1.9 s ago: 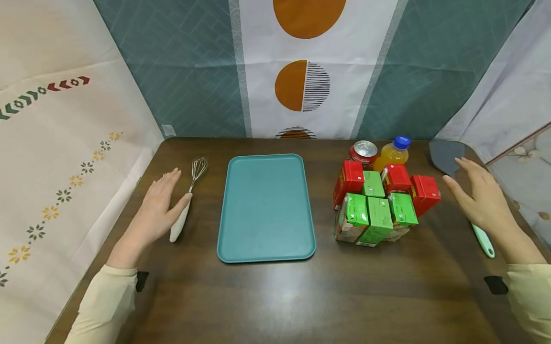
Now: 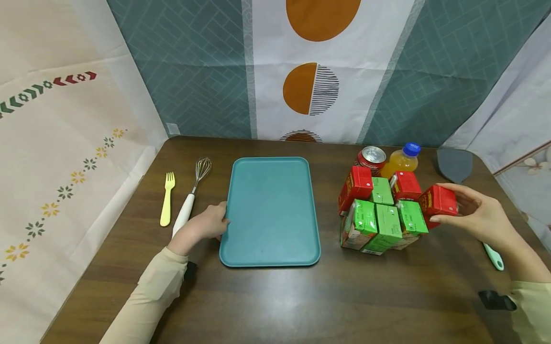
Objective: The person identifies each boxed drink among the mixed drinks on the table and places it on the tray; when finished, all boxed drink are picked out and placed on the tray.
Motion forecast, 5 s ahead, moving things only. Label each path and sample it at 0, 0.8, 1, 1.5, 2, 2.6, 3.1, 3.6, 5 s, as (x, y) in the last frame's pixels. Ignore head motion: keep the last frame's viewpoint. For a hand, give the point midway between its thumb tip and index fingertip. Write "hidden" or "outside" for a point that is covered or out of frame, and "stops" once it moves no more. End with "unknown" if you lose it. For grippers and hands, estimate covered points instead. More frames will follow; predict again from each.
red drink carton: (437, 205) (495, 167) (480, 156) (335, 143) (262, 157) (242, 157) stops
right hand: (434, 201) (516, 156) (499, 145) (343, 132) (257, 144) (234, 143) (239, 146) (248, 173) (411, 220)

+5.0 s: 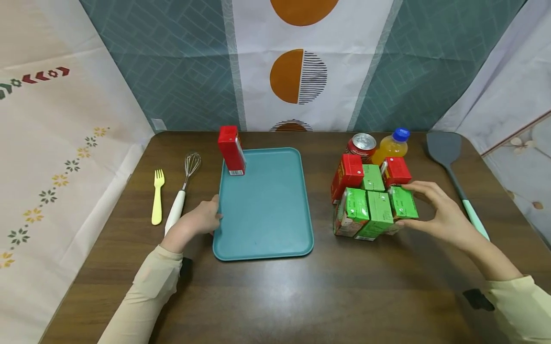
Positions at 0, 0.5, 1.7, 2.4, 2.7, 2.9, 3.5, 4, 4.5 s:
green carton with picture print: (400, 209) (400, 210) (420, 245) (308, 240) (279, 203) (265, 183) (258, 161) (254, 156) (252, 153)
right hand: (401, 207) (398, 208) (428, 249) (306, 239) (274, 199) (260, 177) (252, 151) (248, 145) (246, 145)

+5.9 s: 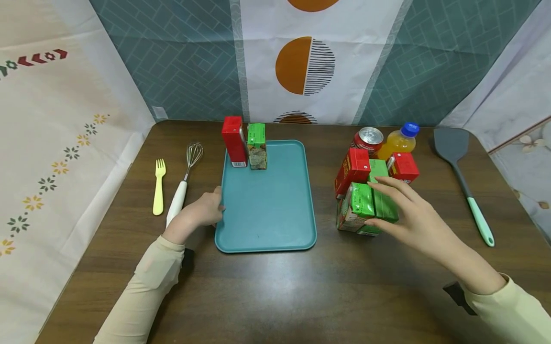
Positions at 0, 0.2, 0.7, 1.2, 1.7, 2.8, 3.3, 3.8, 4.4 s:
light green drink carton: (382, 208) (382, 208) (383, 210) (383, 212) (382, 214) (351, 235) (289, 178) (280, 154) (278, 149)
right hand: (365, 206) (376, 208) (384, 209) (381, 210) (380, 210) (347, 233) (284, 175) (275, 146) (275, 138)

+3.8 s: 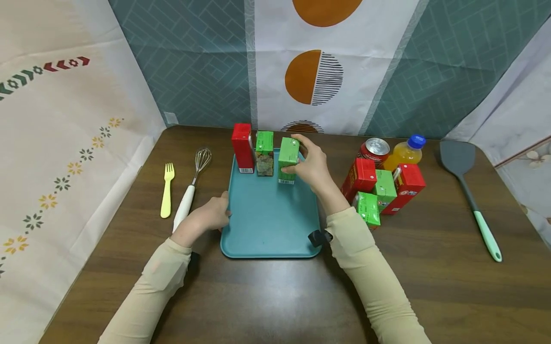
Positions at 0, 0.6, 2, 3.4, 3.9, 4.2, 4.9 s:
green carton with picture print: (367, 210) (367, 210) (362, 215) (343, 210) (278, 189) (253, 185) (244, 179)
right hand: (283, 153) (283, 145) (344, 205) (340, 211) (271, 184) (244, 178) (237, 173)

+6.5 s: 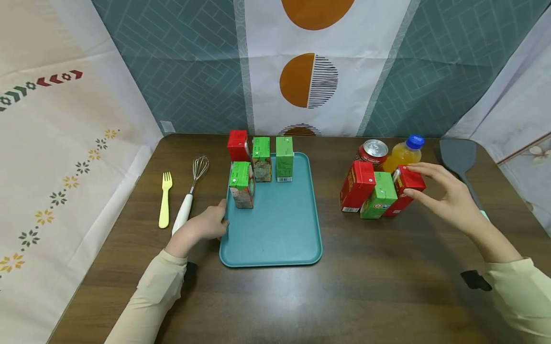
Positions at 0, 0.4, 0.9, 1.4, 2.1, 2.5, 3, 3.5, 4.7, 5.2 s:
red drink carton with straw: (404, 190) (404, 189) (406, 192) (424, 214) (362, 222) (323, 205) (286, 191) (270, 182) (261, 182) (262, 182)
right hand: (407, 183) (404, 179) (406, 186) (429, 209) (363, 217) (323, 198) (282, 184) (265, 173) (264, 172) (314, 212)

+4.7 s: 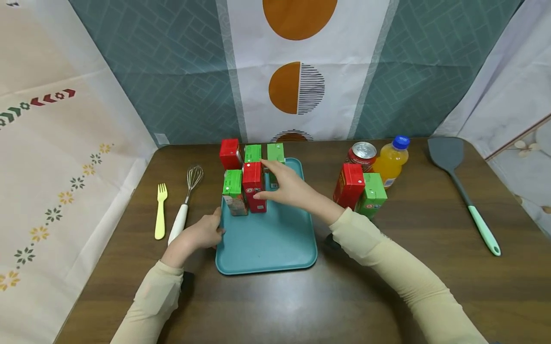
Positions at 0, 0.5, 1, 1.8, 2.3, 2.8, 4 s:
light green drink carton: (372, 195) (372, 195) (372, 195) (370, 196) (370, 197) (373, 207) (310, 218)
right hand: (255, 178) (304, 214) (361, 221) (370, 193) (366, 191) (373, 200) (306, 211)

